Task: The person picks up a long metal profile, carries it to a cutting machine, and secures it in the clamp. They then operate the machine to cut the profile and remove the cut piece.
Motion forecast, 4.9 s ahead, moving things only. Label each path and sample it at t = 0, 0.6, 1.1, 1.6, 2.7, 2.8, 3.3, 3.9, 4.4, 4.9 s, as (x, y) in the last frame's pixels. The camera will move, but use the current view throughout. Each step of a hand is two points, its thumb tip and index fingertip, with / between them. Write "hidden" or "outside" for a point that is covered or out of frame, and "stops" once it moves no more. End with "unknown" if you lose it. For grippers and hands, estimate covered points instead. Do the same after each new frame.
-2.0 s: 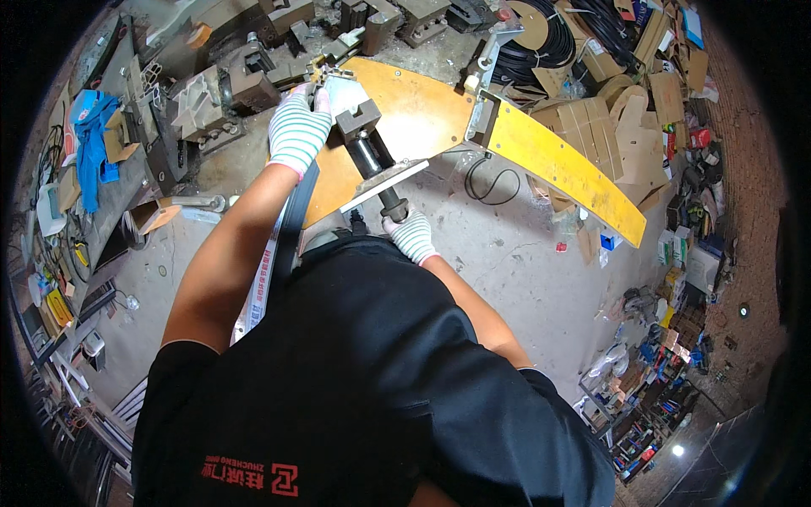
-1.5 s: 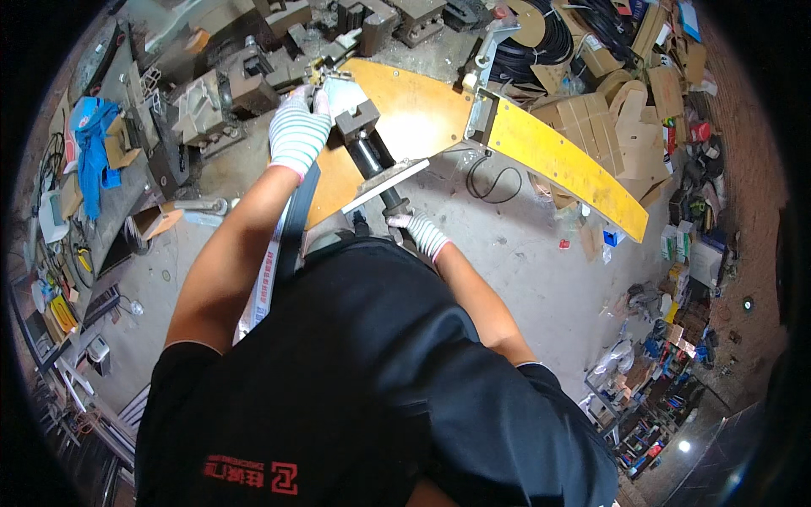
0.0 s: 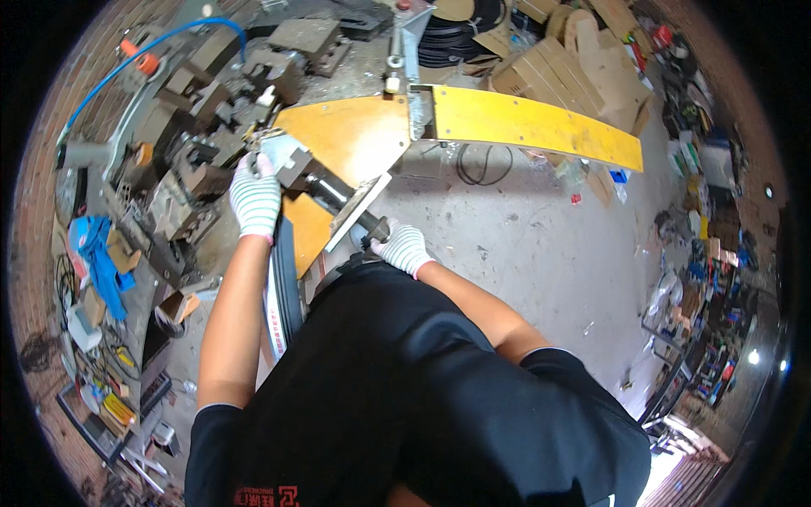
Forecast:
left hand: (263, 156)/(254, 155) (260, 156)/(252, 154) (266, 155)/(257, 155) (267, 153)/(259, 152) (264, 153)/(255, 153) (264, 152)/(255, 152) (263, 152)/(254, 152) (263, 152)/(255, 152) (266, 151)/(261, 150) (263, 144)/(265, 142)
right hand: (374, 241)/(387, 232) (372, 244)/(383, 232) (372, 242)/(374, 244) (376, 240)/(385, 231) (378, 239)/(388, 228) (372, 239)/(375, 237) (373, 238)/(379, 231) (375, 235)/(372, 241) (378, 235)/(386, 227) (372, 238)/(375, 242)

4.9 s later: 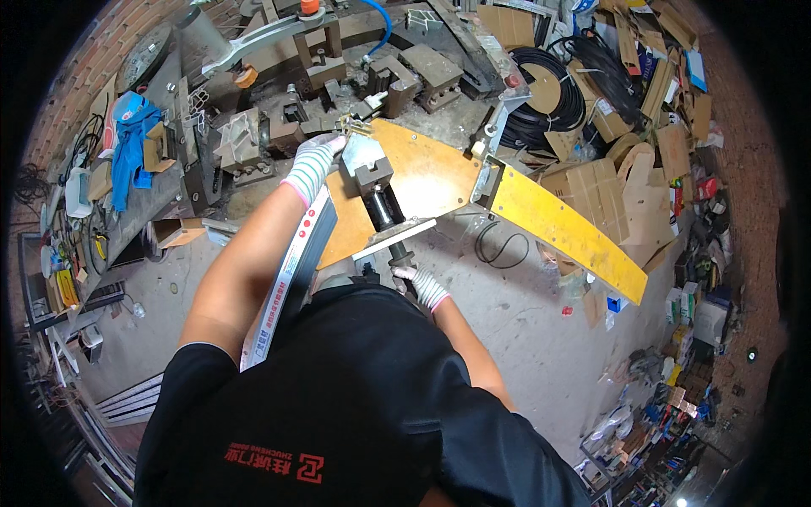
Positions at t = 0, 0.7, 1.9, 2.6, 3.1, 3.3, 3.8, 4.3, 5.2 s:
right hand: (390, 267)/(389, 271) (394, 270)/(405, 264) (391, 270)/(407, 265) (388, 268)/(395, 272) (388, 268)/(400, 264) (388, 264)/(388, 267) (389, 266)/(392, 266) (392, 263)/(401, 261) (381, 262)/(383, 263)

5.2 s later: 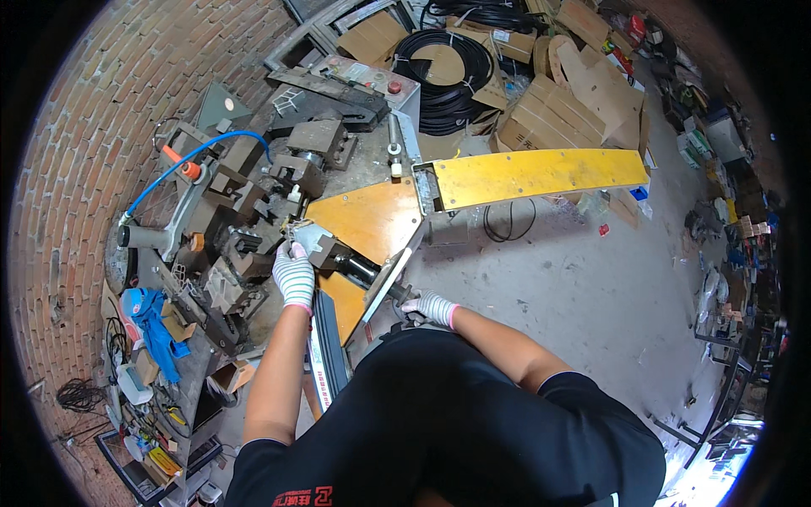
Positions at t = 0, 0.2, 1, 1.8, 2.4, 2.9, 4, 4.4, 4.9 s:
right hand: (398, 307)/(402, 306) (403, 309)/(414, 296) (406, 305)/(408, 301) (405, 304)/(407, 299) (411, 306)/(420, 291) (404, 306)/(406, 303) (405, 303)/(408, 305) (403, 306)/(406, 304) (409, 306)/(418, 296)

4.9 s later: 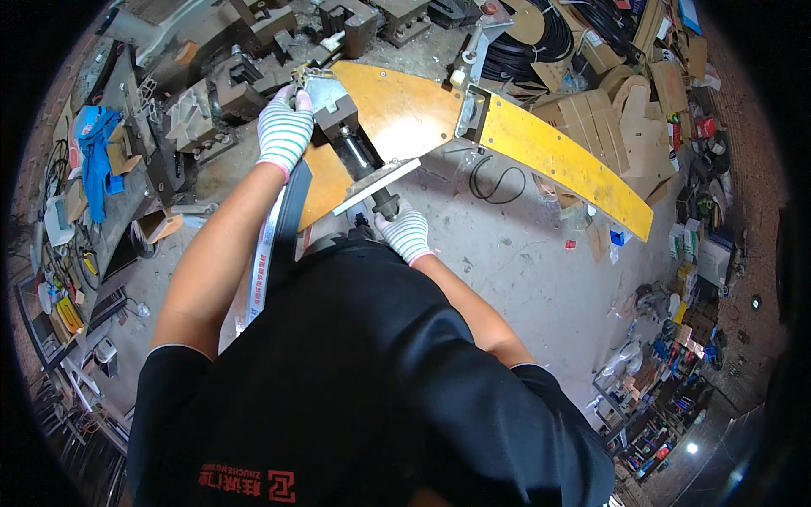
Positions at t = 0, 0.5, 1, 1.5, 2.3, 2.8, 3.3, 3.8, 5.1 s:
long dark metal profile with white printed film: (275, 246) (275, 247) (276, 250) (275, 248) (275, 250) (275, 256) (289, 252) (254, 348) (310, 182)
left hand: (304, 91)/(293, 87) (304, 92)/(295, 88) (304, 93)/(293, 88) (304, 93)/(292, 88) (306, 97)/(298, 91) (308, 101)/(298, 96) (310, 97)/(300, 93) (314, 88)/(306, 88) (316, 79)/(317, 81)

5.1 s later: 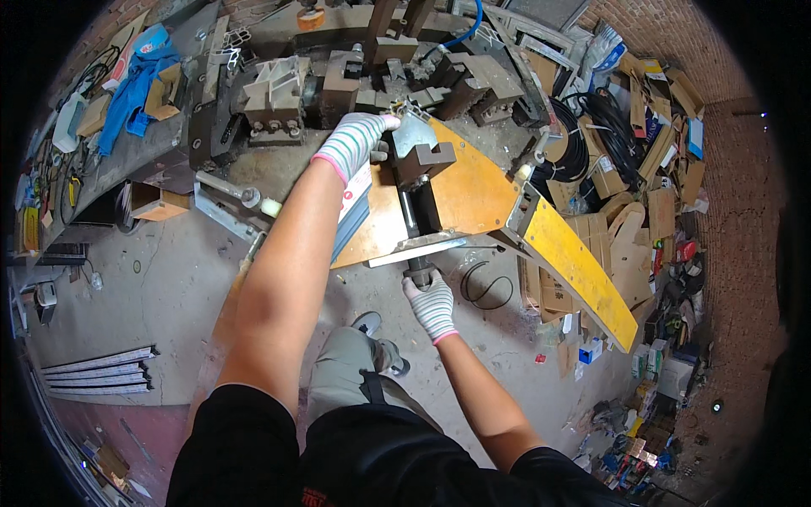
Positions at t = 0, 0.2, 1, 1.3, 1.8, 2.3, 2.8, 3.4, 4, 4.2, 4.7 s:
left hand: (399, 122)/(395, 125) (398, 120)/(393, 124) (405, 116)/(408, 123) stops

